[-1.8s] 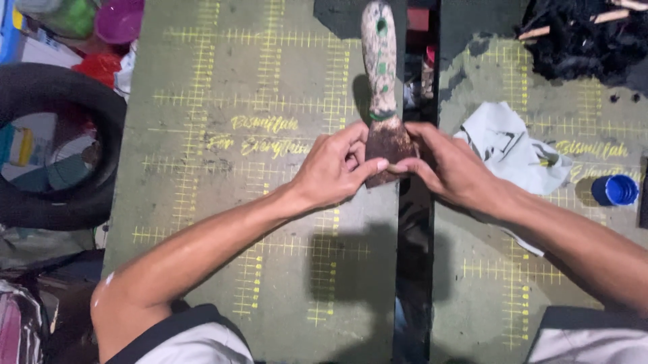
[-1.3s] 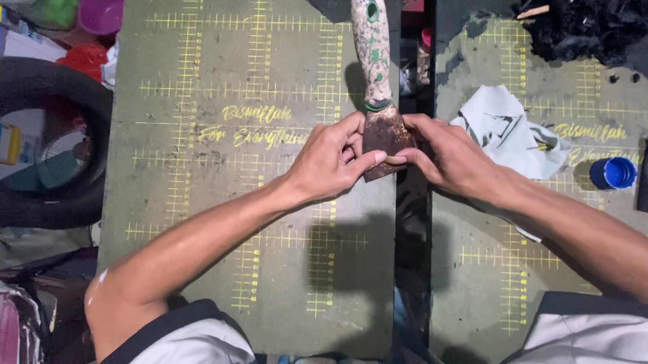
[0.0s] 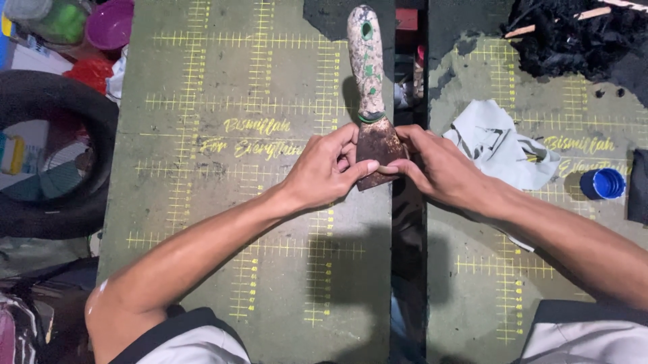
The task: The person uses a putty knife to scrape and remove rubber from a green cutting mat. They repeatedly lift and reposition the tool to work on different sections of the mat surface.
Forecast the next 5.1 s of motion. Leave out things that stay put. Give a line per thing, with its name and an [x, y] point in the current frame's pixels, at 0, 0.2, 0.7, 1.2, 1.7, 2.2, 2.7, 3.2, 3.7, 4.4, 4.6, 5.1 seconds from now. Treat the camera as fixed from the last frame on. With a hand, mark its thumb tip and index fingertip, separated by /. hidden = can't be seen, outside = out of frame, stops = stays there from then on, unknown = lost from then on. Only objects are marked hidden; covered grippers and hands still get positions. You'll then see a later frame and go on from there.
left hand: [373, 165]/[361, 155] [372, 168]/[362, 158] [371, 167]/[362, 159] [372, 169]/[363, 161] [372, 169]/[362, 160] [376, 160]/[362, 149] [384, 160]/[365, 152] [388, 159]/[367, 155] [383, 153]/[365, 154] stops
right hand: [389, 167]/[389, 135] [388, 169]/[389, 137] [387, 169]/[388, 138] [387, 170]/[386, 138] [385, 170]/[386, 139] [390, 171]/[387, 131] [399, 162]/[389, 113] [394, 171]/[383, 101] [394, 167]/[385, 96] stops

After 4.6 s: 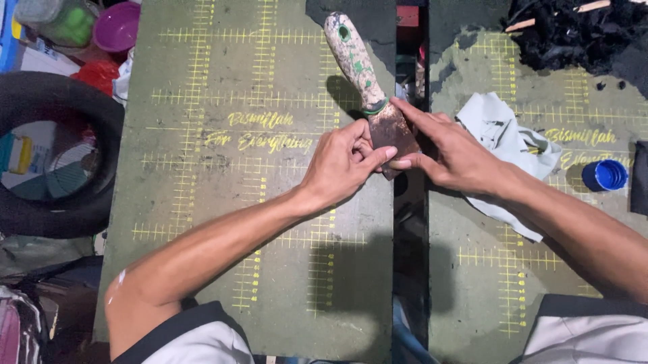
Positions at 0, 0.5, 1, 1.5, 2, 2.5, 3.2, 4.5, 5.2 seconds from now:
putty knife with paint-spattered handle: [371, 94] [371, 94] [372, 91] [369, 97] [369, 94] [368, 99] [370, 97] [305, 72] [305, 72]
left hand: [390, 151]/[373, 153] [390, 151]/[375, 153] [392, 149]/[377, 152] [393, 153]/[375, 154] [393, 153]/[376, 154] [392, 156]/[374, 157] [392, 156]/[375, 158] [356, 111]/[349, 108] [353, 108]/[344, 107]
right hand: [404, 166]/[397, 98] [404, 165]/[396, 98] [405, 163]/[398, 95] [403, 166]/[395, 100] [403, 165]/[396, 100] [403, 168]/[394, 102] [403, 169]/[395, 102] [389, 196]/[411, 175] [386, 185]/[404, 192]

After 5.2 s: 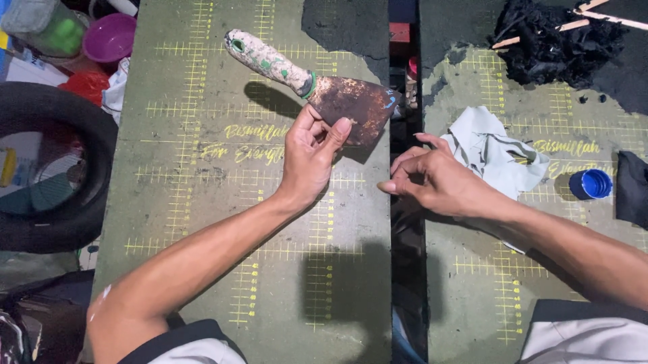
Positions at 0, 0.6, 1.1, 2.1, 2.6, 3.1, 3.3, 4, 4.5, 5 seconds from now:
putty knife with paint-spattered handle: [302, 81] [307, 84] [314, 82] [318, 85] [321, 84] [326, 83] [326, 84] [318, 80] [297, 79] [291, 72]
left hand: [350, 116]/[341, 115] [354, 119]/[345, 117] [361, 121]/[349, 119] [363, 125]/[351, 123] [367, 126]/[355, 125] [371, 127]/[358, 126] [370, 128]/[358, 126] [367, 123]/[355, 121] [349, 113]/[337, 112] [342, 105]/[332, 100]
right hand: [382, 192]/[399, 198] [394, 194]/[398, 202] [396, 194]/[397, 196] [400, 195]/[401, 195] [391, 205]/[389, 193] [390, 192]/[386, 194] [389, 193]/[388, 195] [405, 186]/[420, 193] [407, 188]/[415, 179] [422, 146]/[427, 166]

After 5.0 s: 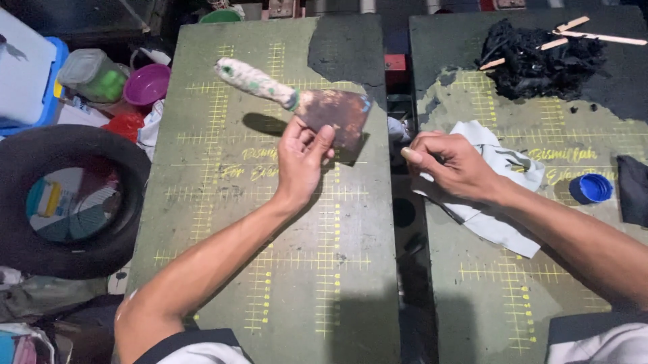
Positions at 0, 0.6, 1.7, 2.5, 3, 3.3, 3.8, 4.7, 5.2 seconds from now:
putty knife with paint-spattered handle: [288, 97] [300, 96] [282, 81] [244, 73] [284, 41] [345, 46] [336, 131] [341, 121] [337, 125]
left hand: [331, 122]/[324, 119] [342, 127]/[334, 123] [327, 105]/[323, 91] [287, 81]/[284, 92] [310, 85]/[309, 80] [329, 79]/[345, 66] [333, 97]/[350, 95] [334, 102]/[350, 94] [332, 101]/[344, 94]
right hand: [405, 154]/[413, 173] [413, 155]/[408, 155] [385, 58]/[387, 47] [379, 92]/[391, 78] [373, 86]/[388, 67] [374, 97]/[372, 75] [368, 103]/[366, 100] [367, 103]/[367, 99] [367, 96]/[367, 97]

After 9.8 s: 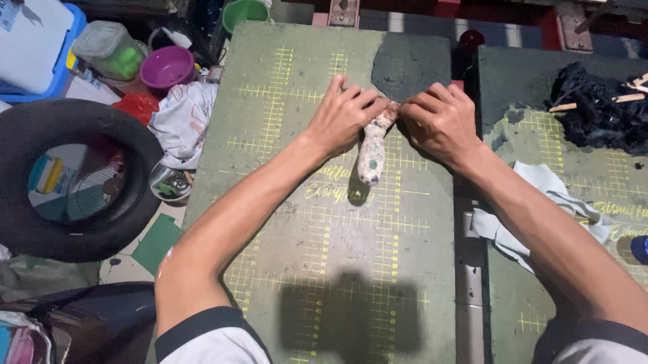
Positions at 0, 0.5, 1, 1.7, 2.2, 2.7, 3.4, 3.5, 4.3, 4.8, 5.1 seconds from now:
left hand: [374, 107]/[383, 106] [370, 110]/[384, 108] [371, 110]/[382, 111] [378, 119]/[383, 119] [380, 115]/[387, 116] [382, 115]/[383, 116] [385, 121]/[382, 117] [384, 120]/[382, 117] [387, 118]/[389, 118] [388, 116]/[390, 116] [387, 111]/[389, 114]
right hand: [406, 110]/[403, 115] [408, 109]/[404, 115] [412, 114]/[405, 119] [399, 124]/[400, 122] [399, 123]/[401, 121] [396, 121]/[402, 124] [400, 123]/[404, 125] [400, 121]/[404, 124] [403, 125]/[407, 129] [407, 123]/[407, 124] [409, 118]/[407, 119]

